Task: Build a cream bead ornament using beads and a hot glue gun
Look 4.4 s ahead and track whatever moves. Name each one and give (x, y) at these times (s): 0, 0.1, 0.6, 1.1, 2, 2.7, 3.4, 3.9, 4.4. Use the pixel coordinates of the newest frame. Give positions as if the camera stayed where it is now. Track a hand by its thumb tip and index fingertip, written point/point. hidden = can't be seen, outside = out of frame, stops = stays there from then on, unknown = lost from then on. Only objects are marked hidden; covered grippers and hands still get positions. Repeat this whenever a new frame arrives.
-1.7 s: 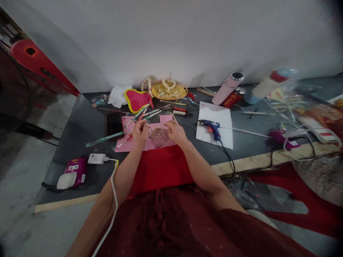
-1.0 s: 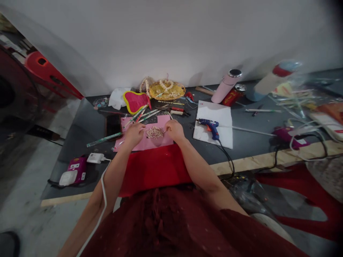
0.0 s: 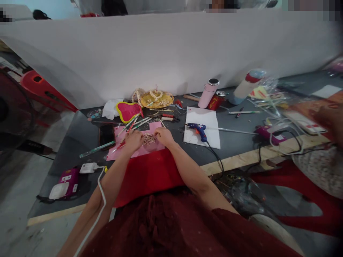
blue hot glue gun: (199, 128) (199, 128) (199, 128) (199, 128) (199, 128) (199, 128) (199, 128) (198, 128) (185, 130)
right hand: (159, 134)/(154, 137) (159, 135)/(154, 137) (157, 135)/(152, 137) (158, 135)/(153, 137) (160, 135)/(155, 136) (160, 134)/(155, 136) (159, 134)/(153, 135) (203, 134)/(207, 133) unknown

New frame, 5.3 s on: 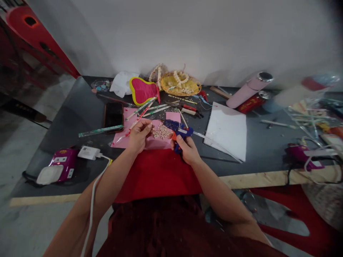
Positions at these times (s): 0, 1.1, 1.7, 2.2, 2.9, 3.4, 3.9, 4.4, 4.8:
blue hot glue gun: (180, 129) (175, 132) (175, 132) (202, 124) (229, 130) (223, 129) stops
small cream bead ornament: (151, 124) (152, 126) (153, 126) (152, 126) (154, 128) (153, 127) (154, 128) (157, 129) (161, 132)
left hand: (153, 127)/(151, 124) (154, 128)/(152, 125) (154, 128)/(152, 125) (153, 127)/(151, 124) (156, 130)/(154, 126) (155, 130)/(154, 126) (155, 129)/(154, 126) (157, 130)/(156, 127) (161, 134)/(160, 130)
right hand: (178, 136)/(171, 139) (175, 138)/(172, 143) (175, 138)/(171, 143) (202, 127)/(192, 130) (230, 131)/(223, 134) (221, 130)/(227, 138) (171, 135)/(166, 133) (169, 139)/(166, 137) (167, 133)/(166, 133)

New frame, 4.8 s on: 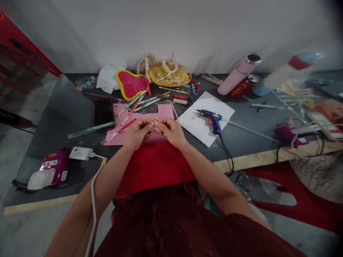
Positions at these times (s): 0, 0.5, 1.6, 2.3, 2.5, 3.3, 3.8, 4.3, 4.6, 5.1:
right hand: (159, 124)/(158, 125) (157, 125)/(157, 127) (157, 126)/(156, 127) (163, 130)/(157, 128) (160, 130)/(157, 129) (163, 124)/(158, 121) (161, 124)/(157, 123) (159, 126)/(156, 123) stops

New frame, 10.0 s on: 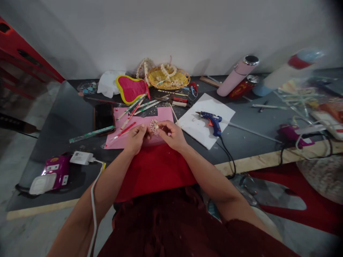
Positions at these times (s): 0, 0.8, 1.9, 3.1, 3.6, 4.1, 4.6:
left hand: (146, 124)/(151, 132) (152, 130)/(151, 131) (154, 133)/(152, 133) (156, 134)/(156, 130) stops

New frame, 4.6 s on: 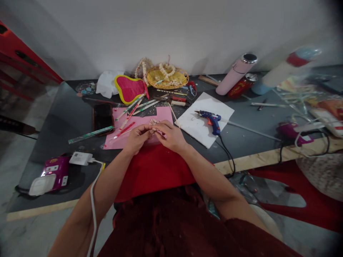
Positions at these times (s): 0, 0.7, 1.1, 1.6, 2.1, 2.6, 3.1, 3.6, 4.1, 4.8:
blue hot glue gun: (212, 117) (212, 117) (213, 118) (214, 106) (173, 126) (171, 126) (170, 127) (171, 126) (207, 107) (207, 118)
left hand: (154, 132)/(155, 129) (154, 130)/(154, 127) (153, 130)/(153, 127) (151, 128)/(151, 126) (148, 126)/(148, 125) stops
right hand: (158, 133)/(152, 127) (209, 123)/(210, 118) (214, 123)/(217, 128) (208, 118)/(209, 117) (174, 133)/(171, 133) (173, 134)/(171, 133) (172, 135)/(170, 134) (173, 135)/(170, 134) (209, 110)/(202, 116) (167, 132)/(167, 130)

